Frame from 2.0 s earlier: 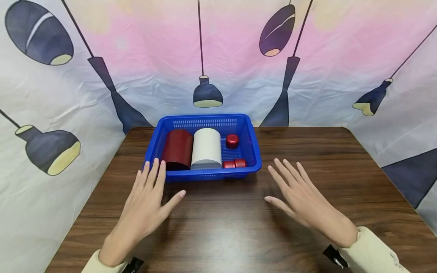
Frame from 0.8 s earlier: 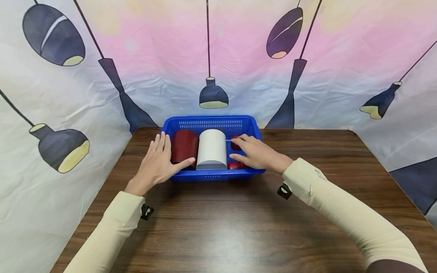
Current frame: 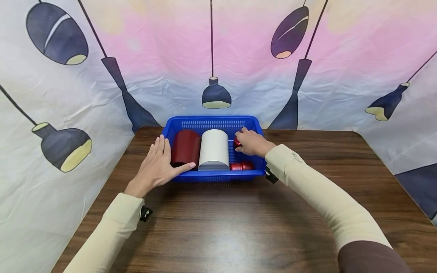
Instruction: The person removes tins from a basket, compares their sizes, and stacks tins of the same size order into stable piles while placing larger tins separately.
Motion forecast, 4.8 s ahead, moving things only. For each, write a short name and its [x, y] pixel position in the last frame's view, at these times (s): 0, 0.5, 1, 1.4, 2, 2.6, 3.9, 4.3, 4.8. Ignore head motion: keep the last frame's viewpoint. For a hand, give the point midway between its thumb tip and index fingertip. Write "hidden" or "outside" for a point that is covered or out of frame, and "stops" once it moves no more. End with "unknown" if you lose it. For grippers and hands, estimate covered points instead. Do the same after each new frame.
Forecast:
small red tin: [238, 142] [238, 142] [238, 141] [237, 141] [234, 141] [235, 139] [252, 121] [265, 118] [282, 122]
right hand: [230, 143] [231, 142] [232, 141] [232, 145] [229, 147] [230, 143] [246, 122] [258, 120] [276, 124]

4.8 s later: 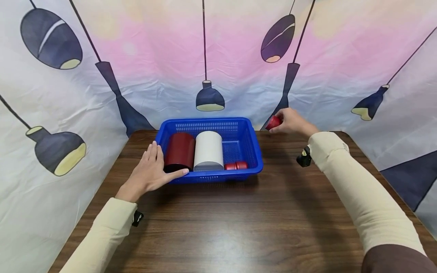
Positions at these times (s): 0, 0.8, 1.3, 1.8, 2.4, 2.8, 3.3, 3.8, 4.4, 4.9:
small red tin: [274, 123] [292, 135] [294, 142] [296, 151] [296, 155] stops
right hand: [268, 125] [284, 138] [289, 144] [291, 152] [292, 155] [292, 156] [290, 145] [267, 135] [241, 144] [232, 158]

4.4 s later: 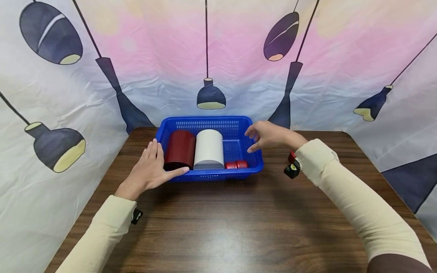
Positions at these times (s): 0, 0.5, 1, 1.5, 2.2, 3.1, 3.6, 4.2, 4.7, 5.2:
small red tin: [242, 165] [242, 165] [241, 164] [240, 165] [238, 162] [239, 152] [249, 135] [284, 130] [298, 138] [301, 146]
right hand: [241, 143] [232, 156] [236, 162] [235, 163] [232, 164] [234, 156] [244, 139] [280, 133] [294, 143] [296, 148]

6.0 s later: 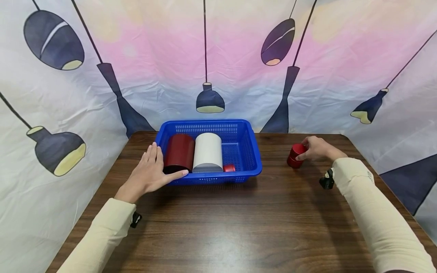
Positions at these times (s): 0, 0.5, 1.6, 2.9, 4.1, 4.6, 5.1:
small red tin: [229, 168] [229, 168] [229, 168] [227, 166] [232, 157] [243, 148] [259, 139]
right hand: [295, 151] [289, 137] [234, 151] [225, 167] [227, 162] [239, 152] [253, 143]

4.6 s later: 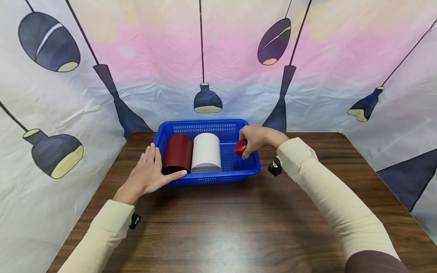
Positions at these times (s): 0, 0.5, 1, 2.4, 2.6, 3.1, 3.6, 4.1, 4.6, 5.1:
small red tin: [241, 147] [257, 139] [275, 133] [302, 135] [303, 137] [302, 141] stops
right hand: [237, 151] [251, 143] [266, 136] [295, 133] [295, 135] [298, 140] [297, 143] [294, 130] [269, 125] [235, 131]

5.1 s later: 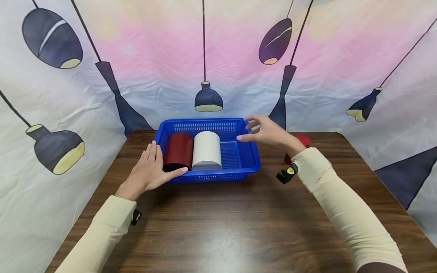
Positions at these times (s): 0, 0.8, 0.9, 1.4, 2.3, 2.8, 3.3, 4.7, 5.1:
large white tin: [207, 151] [207, 151] [207, 151] [206, 151] [207, 150] [207, 150] [209, 149] [239, 122] [262, 127]
right hand: [235, 129] [205, 141] [204, 142] [202, 144] [202, 144] [202, 144] [204, 142] [239, 111] [265, 120]

